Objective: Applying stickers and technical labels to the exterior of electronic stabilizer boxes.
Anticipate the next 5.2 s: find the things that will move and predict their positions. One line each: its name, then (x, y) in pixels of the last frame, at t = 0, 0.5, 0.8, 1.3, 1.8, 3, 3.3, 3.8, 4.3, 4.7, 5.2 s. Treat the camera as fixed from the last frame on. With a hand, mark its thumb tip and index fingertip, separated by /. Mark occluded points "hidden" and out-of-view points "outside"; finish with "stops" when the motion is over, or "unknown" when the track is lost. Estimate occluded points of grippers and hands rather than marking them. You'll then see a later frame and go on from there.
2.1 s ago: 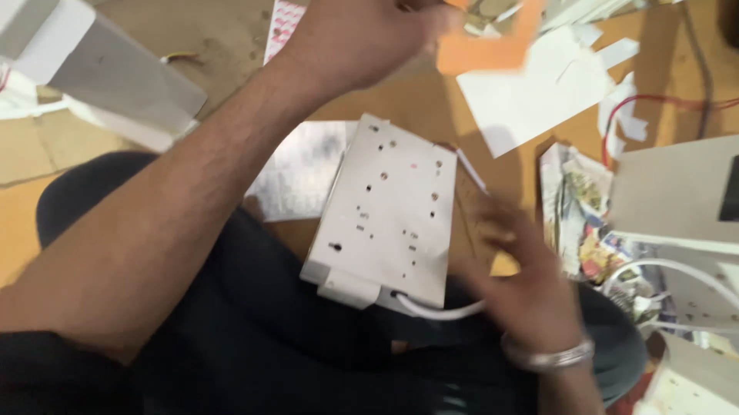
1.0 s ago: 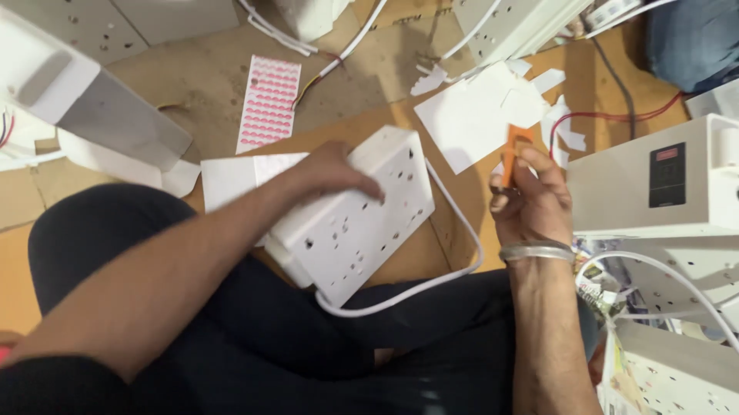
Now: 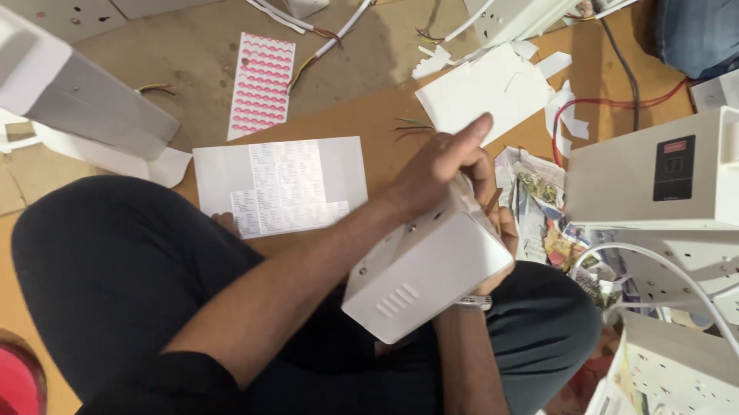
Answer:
white metal stabilizer box with cable: (425, 263) (428, 246) (419, 267) (442, 233) (455, 205) (448, 200) (452, 204) (445, 205) (440, 194) (446, 193) (454, 192)
orange U-shaped template: (494, 204) (542, 115) (588, 186) (634, 99) (502, 145) (479, 142) (485, 145) (478, 142) (466, 125) (473, 127) (472, 125)
white sheet of silver technical labels: (281, 187) (281, 187) (281, 187) (281, 187) (281, 187) (281, 187) (281, 187) (281, 187) (281, 187) (298, 196) (308, 202)
left hand: (472, 115)/(473, 191) (483, 177)/(472, 176) (473, 252)/(458, 246) (500, 175)/(492, 170) (496, 92)/(500, 128) (459, 147)/(477, 124) (468, 145)/(483, 124) (480, 138)/(468, 128) (456, 96)/(451, 104) (310, 173)/(309, 146) (316, 165)/(334, 159)
right hand: (500, 211)/(481, 193) (547, 132)/(565, 116) (551, 228)/(599, 194) (594, 142)/(611, 123) (506, 170)/(514, 143) (505, 165)/(511, 141) (509, 166)/(514, 143) (512, 148)/(508, 143) (505, 127)/(487, 121) (511, 129)/(493, 121) (511, 126)/(491, 115)

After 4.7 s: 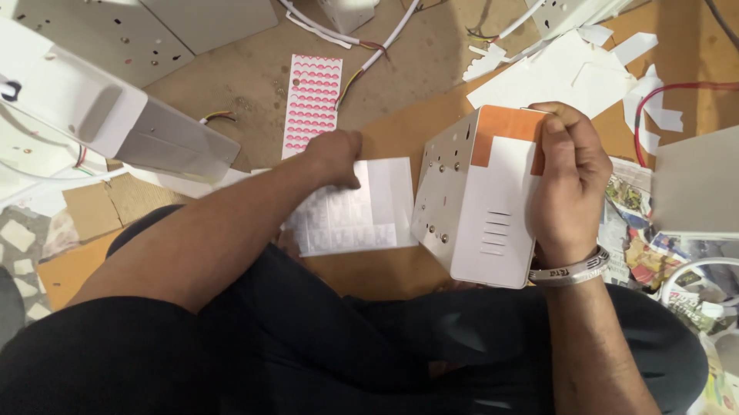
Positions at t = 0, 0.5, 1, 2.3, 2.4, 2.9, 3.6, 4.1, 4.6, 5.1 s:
left hand: (353, 185)/(352, 159) (357, 176)/(375, 170) (362, 177)/(379, 169) (370, 176)/(369, 172) (368, 176)/(368, 171) (359, 166)/(362, 164) (363, 184)/(363, 172) (360, 179)/(367, 181) (354, 187)/(367, 175) (353, 188)/(364, 179)

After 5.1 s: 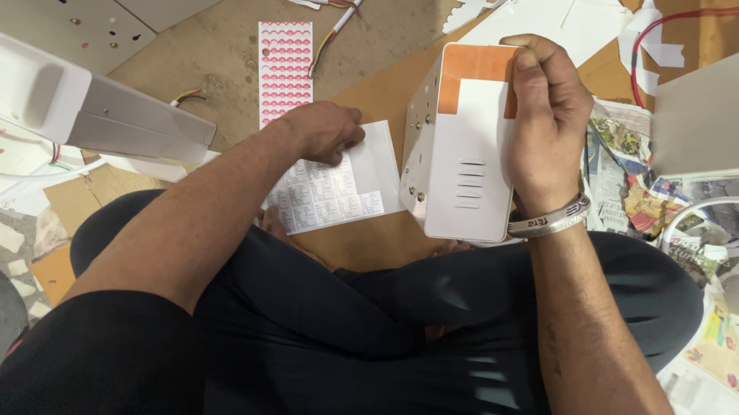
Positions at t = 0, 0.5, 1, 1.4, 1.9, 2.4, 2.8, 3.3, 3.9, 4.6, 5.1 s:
white metal stabilizer box with cable: (463, 144) (463, 143) (463, 143) (464, 143) (464, 143) (463, 142) (462, 139) (461, 138) (461, 139) (446, 149) (435, 140)
orange U-shaped template: (477, 63) (478, 61) (478, 62) (479, 61) (479, 61) (478, 59) (476, 57) (475, 56) (478, 55) (451, 45) (428, 37)
white sheet of silver technical labels: (322, 181) (321, 179) (321, 179) (321, 179) (319, 176) (318, 176) (318, 175) (318, 175) (314, 173) (296, 178) (296, 178)
small silver printed label: hidden hidden hidden hidden hidden hidden hidden hidden (314, 134) outside outside
left hand: (333, 158)/(343, 148) (332, 157)/(345, 151) (333, 156)/(340, 148) (333, 147)/(344, 142) (326, 154)/(335, 147) (330, 149)/(338, 132) (328, 146)/(337, 134) (326, 145)/(330, 138) (322, 121)/(324, 114) outside outside
right hand: (527, 61)/(505, 49) (528, 60)/(505, 54) (528, 60)/(505, 53) (529, 60)/(505, 54) (530, 59)/(507, 54) (528, 57)/(505, 51) (526, 53)/(503, 49) (524, 53)/(502, 45) (523, 51)/(503, 42) (508, 52)/(503, 39) (493, 39)/outside

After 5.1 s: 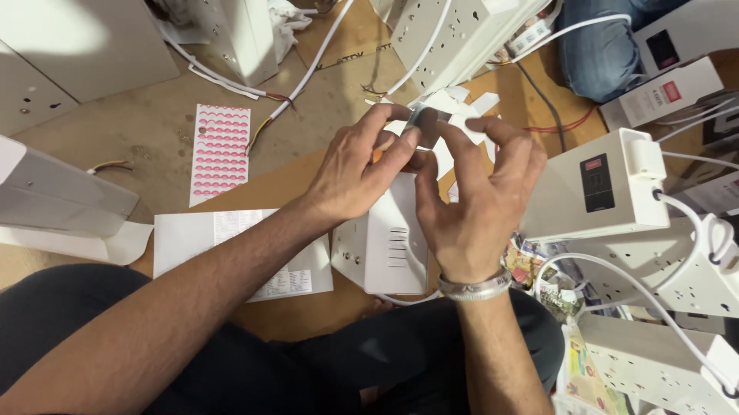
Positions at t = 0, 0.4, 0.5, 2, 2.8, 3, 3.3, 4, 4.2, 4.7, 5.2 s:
white metal stabilizer box with cable: (387, 228) (388, 226) (390, 226) (395, 224) (392, 222) (392, 222) (391, 223) (394, 226) (396, 225) (421, 180) (427, 177)
orange U-shaped template: (380, 154) (417, 166) (420, 166) (409, 166) (404, 162) (403, 159) (402, 161) (407, 168) (409, 167) (393, 145) (389, 143)
small silver printed label: (428, 124) (432, 123) (451, 126) (459, 153) (438, 134) (432, 139) (427, 144) (466, 169) (489, 226) (489, 122) (428, 160)
left hand: (413, 137)/(409, 120) (418, 140)/(406, 119) (416, 139)/(407, 122) (402, 164)/(416, 115) (407, 162)/(401, 121) (415, 163)/(399, 111) (411, 164)/(396, 113) (403, 172)/(410, 108) (402, 171)/(423, 135) (385, 146)/(397, 111) (381, 148)/(392, 114)
right hand: (427, 163)/(441, 126) (442, 149)/(451, 129) (457, 145)/(463, 135) (477, 180)/(469, 176) (461, 177)/(441, 151) (455, 178)/(433, 154) (452, 176)/(454, 143) (476, 190)/(471, 191) (424, 256)/(481, 231) (480, 145)/(485, 135) (442, 164)/(442, 181)

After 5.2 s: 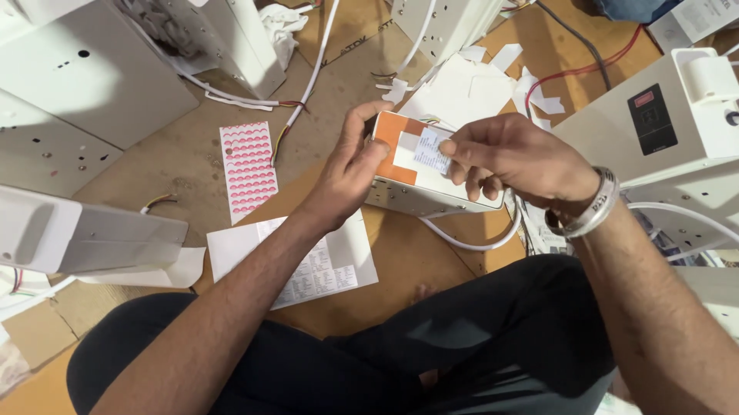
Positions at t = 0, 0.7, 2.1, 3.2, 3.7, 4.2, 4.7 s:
white metal stabilizer box with cable: (436, 168) (433, 172) (415, 182) (419, 177) (417, 175) (427, 174) (426, 173)
orange U-shaped template: (389, 141) (387, 142) (387, 160) (386, 157) (386, 151) stops
small silver printed label: (434, 150) (417, 155) (398, 120) (408, 106) (419, 105) (426, 135) (410, 156)
left hand: (381, 148)/(387, 109) (387, 145)/(387, 109) (380, 144)/(389, 112) (392, 145)/(397, 121) (379, 140)/(391, 112) stops
right hand: (450, 152)/(454, 170) (431, 149)/(445, 171) (414, 156)/(419, 123) (428, 140)/(425, 111) (433, 143)/(440, 109) (447, 133)/(437, 145) (420, 152)/(432, 172)

